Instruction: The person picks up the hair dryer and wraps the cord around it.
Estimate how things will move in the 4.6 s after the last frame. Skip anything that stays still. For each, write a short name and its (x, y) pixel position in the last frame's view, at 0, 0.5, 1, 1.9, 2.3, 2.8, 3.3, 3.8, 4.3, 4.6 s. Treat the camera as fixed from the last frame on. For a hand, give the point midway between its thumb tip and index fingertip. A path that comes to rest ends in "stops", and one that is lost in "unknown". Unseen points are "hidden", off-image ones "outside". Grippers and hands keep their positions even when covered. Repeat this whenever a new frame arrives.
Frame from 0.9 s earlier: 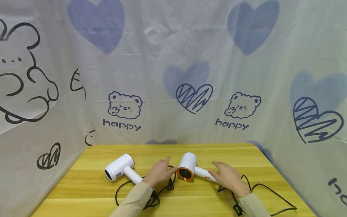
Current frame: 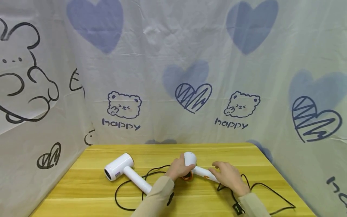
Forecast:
white hair dryer with copper ring: (194, 169) (194, 170) (180, 158) (173, 156) (171, 162) (167, 156) stops
left hand: (187, 157) (185, 158) (170, 150) (168, 152) (167, 154) (160, 149) (160, 150) (161, 152) (160, 151) (160, 149)
right hand: (207, 165) (210, 165) (214, 159) (210, 153) (208, 156) (202, 146) (201, 154) (204, 154) (199, 150) (198, 148)

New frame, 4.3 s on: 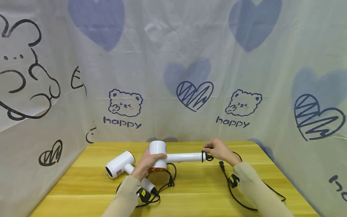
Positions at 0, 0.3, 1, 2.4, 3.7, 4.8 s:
right hand: (200, 148) (200, 146) (197, 142) (206, 148) (199, 140) (202, 152)

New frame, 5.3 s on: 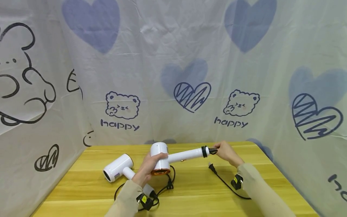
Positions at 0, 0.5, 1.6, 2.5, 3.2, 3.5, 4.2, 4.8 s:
white hair dryer with copper ring: (169, 159) (165, 159) (161, 153) (164, 152) (166, 158) (166, 157) (164, 149) (159, 146)
left hand: (163, 150) (159, 147) (153, 143) (157, 145) (160, 147) (160, 146) (156, 140) (151, 140)
right hand: (207, 150) (197, 149) (193, 145) (200, 151) (200, 147) (197, 145) (195, 140) (198, 146)

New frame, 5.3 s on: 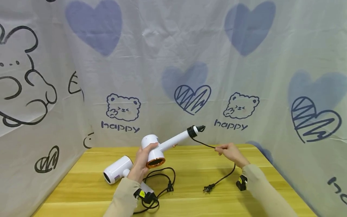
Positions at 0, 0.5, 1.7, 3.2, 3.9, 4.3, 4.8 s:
white hair dryer with copper ring: (162, 148) (169, 159) (158, 147) (158, 148) (167, 154) (169, 159) (171, 161)
left hand: (155, 142) (165, 148) (148, 139) (153, 143) (163, 147) (164, 149) (165, 150)
right hand: (212, 148) (207, 135) (193, 141) (198, 151) (208, 146) (205, 141) (201, 138)

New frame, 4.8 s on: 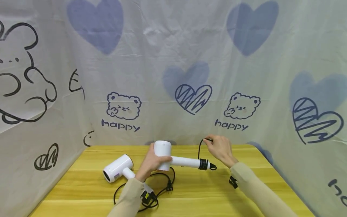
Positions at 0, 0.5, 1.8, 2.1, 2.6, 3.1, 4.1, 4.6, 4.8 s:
white hair dryer with copper ring: (171, 160) (166, 154) (159, 147) (160, 148) (166, 152) (171, 159) (168, 157) (163, 151) (162, 149)
left hand: (165, 149) (158, 145) (150, 142) (152, 142) (159, 144) (167, 148) (161, 146) (154, 143) (153, 142)
right hand: (201, 138) (197, 143) (198, 153) (198, 156) (203, 159) unknown

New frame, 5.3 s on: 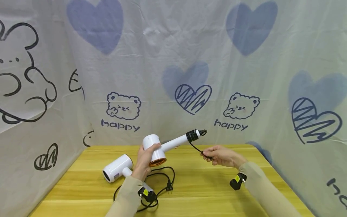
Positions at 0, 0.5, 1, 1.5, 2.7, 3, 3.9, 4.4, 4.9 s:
white hair dryer with copper ring: (163, 148) (170, 157) (172, 158) (177, 161) (181, 165) (185, 167) (195, 172) (198, 174) (198, 174)
left hand: (155, 141) (164, 145) (165, 147) (170, 150) (174, 154) (178, 157) (186, 161) (189, 163) (189, 165)
right hand: (199, 152) (204, 153) (198, 146) (197, 149) (195, 161) (199, 164) (208, 170) (211, 172) (212, 172)

